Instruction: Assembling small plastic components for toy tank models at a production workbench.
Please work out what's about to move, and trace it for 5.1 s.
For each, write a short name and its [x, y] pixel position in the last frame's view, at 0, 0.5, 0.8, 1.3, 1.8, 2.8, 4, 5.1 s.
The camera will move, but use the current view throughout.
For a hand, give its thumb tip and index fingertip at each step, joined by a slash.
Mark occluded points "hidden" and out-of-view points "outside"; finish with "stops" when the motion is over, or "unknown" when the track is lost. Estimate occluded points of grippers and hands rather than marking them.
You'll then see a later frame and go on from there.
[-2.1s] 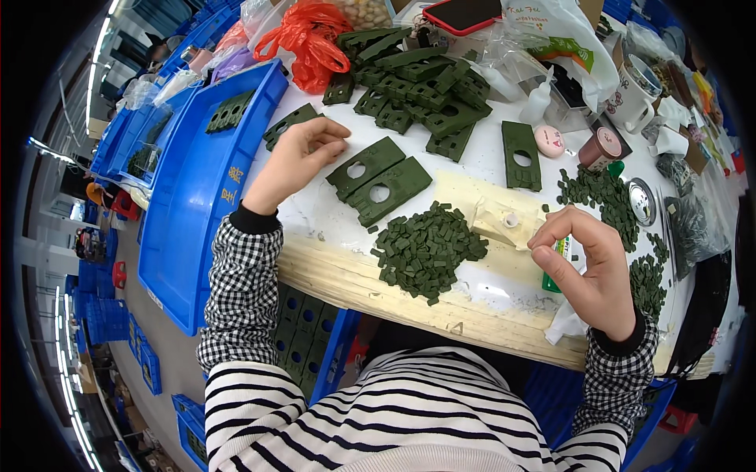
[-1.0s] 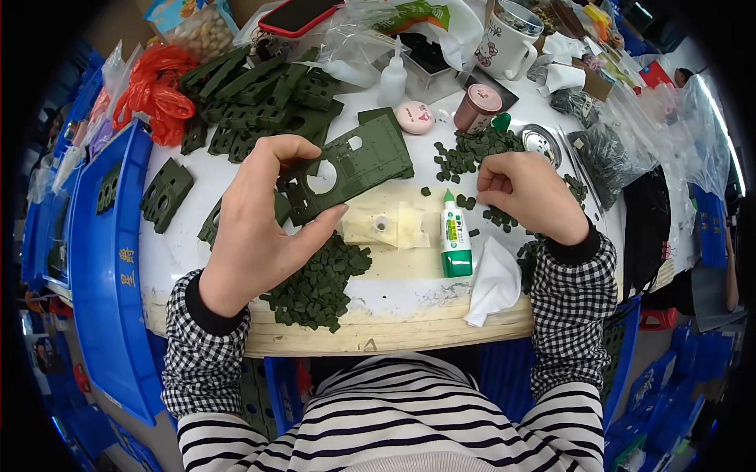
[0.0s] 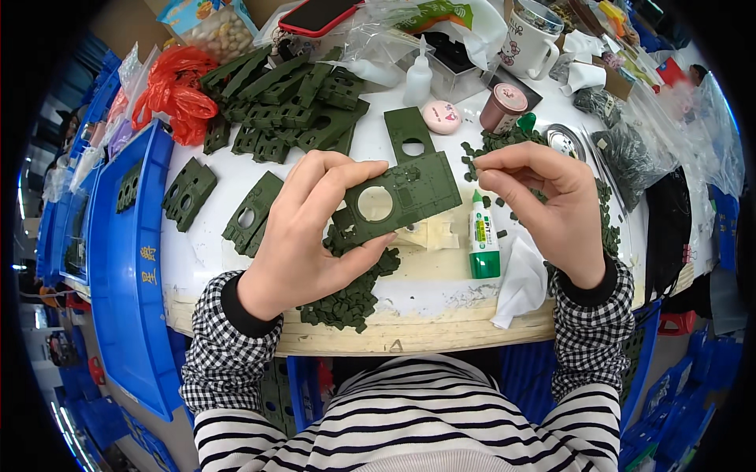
green plastic tank hull: [396, 198] [409, 217] [410, 219] [410, 222] [413, 227] [412, 230] [415, 223] [387, 161]
small green rounded hatch piece: [477, 172] [456, 187] [452, 196] [456, 191] [444, 203] [440, 205] hidden hidden
left hand: [371, 232]/[379, 168] [387, 248]/[401, 185] [390, 251]/[406, 187] [389, 250]/[406, 188] [391, 253]/[410, 193] [393, 259]/[413, 199] [399, 255]/[402, 187] [375, 190]/[344, 119]
right hand: [487, 177]/[483, 164] [464, 201]/[454, 175] [459, 204]/[455, 195] [465, 196]/[460, 184] [455, 212]/[457, 200] [449, 213]/[454, 206] [469, 194]/[476, 177] [408, 309]/[393, 294]

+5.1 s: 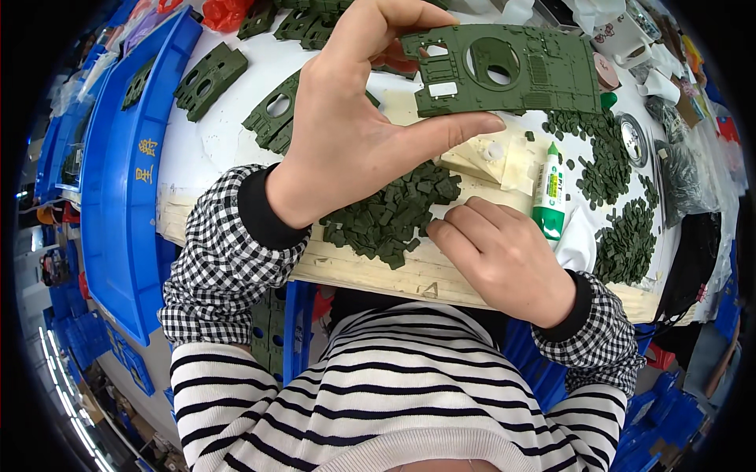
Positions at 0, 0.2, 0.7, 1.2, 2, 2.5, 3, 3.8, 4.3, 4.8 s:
green plastic tank hull: [506, 70] [501, 68] [495, 88] [523, 218] [518, 210] [505, 218] [503, 217] [501, 218] [510, 228] [459, 176]
small green plastic hatch piece: [426, 228] [429, 238] [600, 159] [595, 148] [543, 172] [497, 195] [492, 196] [488, 200] hidden hidden
left hand: [464, 103]/[462, 8] [459, 104]/[455, 12] [463, 141]/[458, 31] [487, 250]/[522, 135] [485, 239]/[526, 137] [479, 251]/[526, 153] [479, 247]/[527, 153] [479, 236]/[531, 157] [473, 243]/[536, 151] [449, 181]/[445, 67]
right hand: [453, 251]/[442, 229] [450, 248]/[450, 233] [610, 173]/[623, 146] [601, 162]/[604, 138] [548, 188]/[551, 173] [505, 211]/[514, 203] [502, 212]/[515, 204] [502, 215]/[517, 207] [541, 199]/[550, 188] outside

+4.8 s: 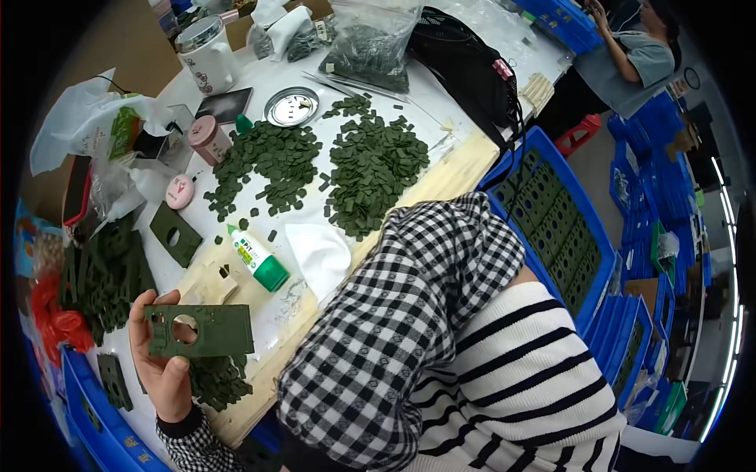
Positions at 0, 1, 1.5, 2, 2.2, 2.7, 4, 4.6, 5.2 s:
green plastic tank hull: [201, 330] [189, 344] [186, 345] [184, 345] [177, 343] [165, 323] [186, 349] [180, 335] [152, 310]
small green rectangular cover piece: hidden hidden [330, 184] [326, 173] [312, 168] [170, 274] [174, 284] [188, 308] [207, 332]
left hand: [178, 359]/[146, 289] [159, 370]/[143, 289] [155, 366]/[145, 286] [145, 360]/[148, 284] [135, 352]/[147, 280] [119, 338]/[136, 270] [132, 325]/[172, 276] [127, 314]/[156, 284] [130, 343]/[145, 270]
right hand: outside [312, 181]/[318, 172] [339, 178]/[346, 164] [336, 168]/[332, 161] [322, 165]/[320, 161] [170, 272]/[168, 267] [177, 285]/[177, 282] [195, 308]/[193, 300] [217, 324]/[209, 318]

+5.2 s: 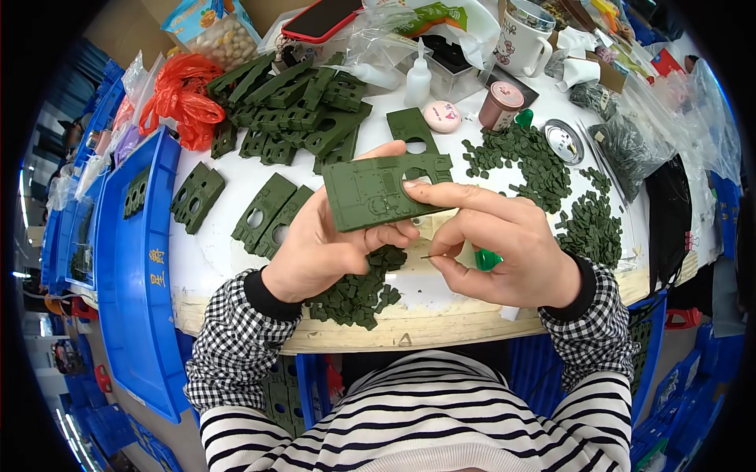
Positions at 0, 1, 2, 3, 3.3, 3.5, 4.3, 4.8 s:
green plastic tank hull: [387, 189] [399, 203] [399, 204] [398, 205] [394, 206] [395, 209] [383, 193] [221, 186]
small green rectangular cover piece: [428, 257] [443, 241] [438, 238] hidden hidden hidden hidden hidden
left hand: [344, 195]/[395, 147] [393, 220]/[400, 166] [395, 219]/[401, 167] [392, 219]/[397, 160] [392, 225]/[401, 161] [393, 226]/[402, 161] [385, 218]/[390, 150] [212, 156]/[252, 114]
right hand: [442, 259]/[451, 251] [456, 248]/[459, 238] [452, 242]/[456, 233] [465, 235]/[472, 220] [466, 227]/[465, 203] [466, 227]/[465, 203] [453, 240]/[452, 217] [473, 210]/[489, 184]

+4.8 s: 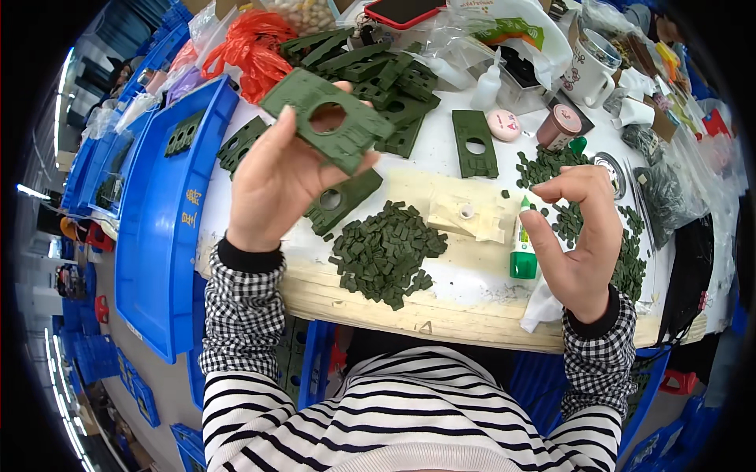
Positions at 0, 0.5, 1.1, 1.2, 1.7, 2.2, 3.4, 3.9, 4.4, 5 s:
green plastic tank hull: [327, 118] [268, 150] [293, 159] stops
green plastic tank hull: [242, 145] hidden hidden hidden [249, 145] [403, 139] [462, 201] [464, 200] [463, 201] [465, 206]
left hand: [286, 105]/[332, 76] [259, 136]/[268, 128] [291, 147]/[291, 139] [291, 150]/[289, 140] [250, 165]/[239, 154] [374, 174]/[369, 102] [439, 226]/[453, 168] [441, 225]/[454, 167] [441, 226]/[454, 169] [443, 230]/[456, 174]
right hand: [524, 214]/[545, 193] [519, 215]/[525, 206] [515, 215]/[519, 209] [514, 215]/[518, 209] [596, 152]/[600, 149] [566, 185]/[568, 181] [531, 194]/[525, 173] [533, 194]/[530, 176] [535, 191]/[523, 170] [539, 191]/[535, 182]

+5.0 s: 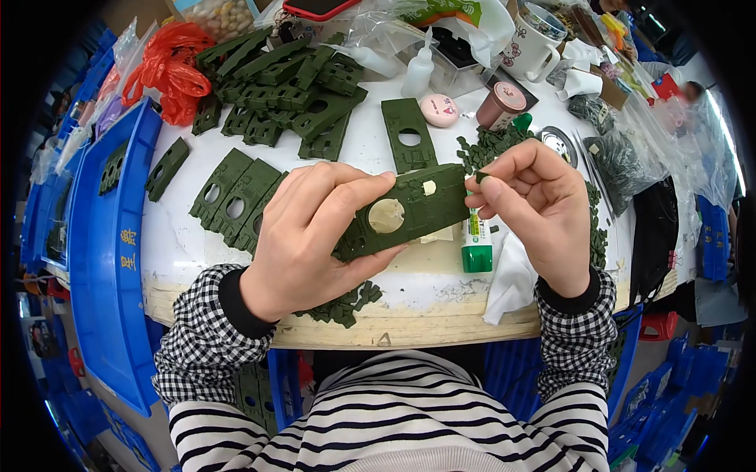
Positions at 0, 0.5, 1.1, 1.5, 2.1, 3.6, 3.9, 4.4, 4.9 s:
green plastic tank hull: [402, 211] [402, 211] [406, 216] [406, 221] [408, 223] [404, 216] [385, 173] [375, 162] [372, 160]
small green rounded hatch piece: [481, 178] [464, 188] [443, 200] [435, 202] [435, 202] hidden hidden hidden hidden
left hand: [382, 237]/[387, 177] [381, 238]/[388, 179] [385, 244]/[395, 189] [388, 250]/[398, 192] [389, 251]/[400, 197] [392, 255]/[381, 162] [376, 231]/[351, 134] [372, 210]/[338, 122] [372, 210]/[345, 123]
right hand: [484, 183]/[479, 173] [473, 200]/[466, 178] [452, 211]/[457, 197] [446, 211]/[451, 205] [443, 211]/[454, 202] [477, 194]/[490, 176] [504, 180]/[514, 157] [398, 317]/[389, 300] [443, 261]/[430, 250]

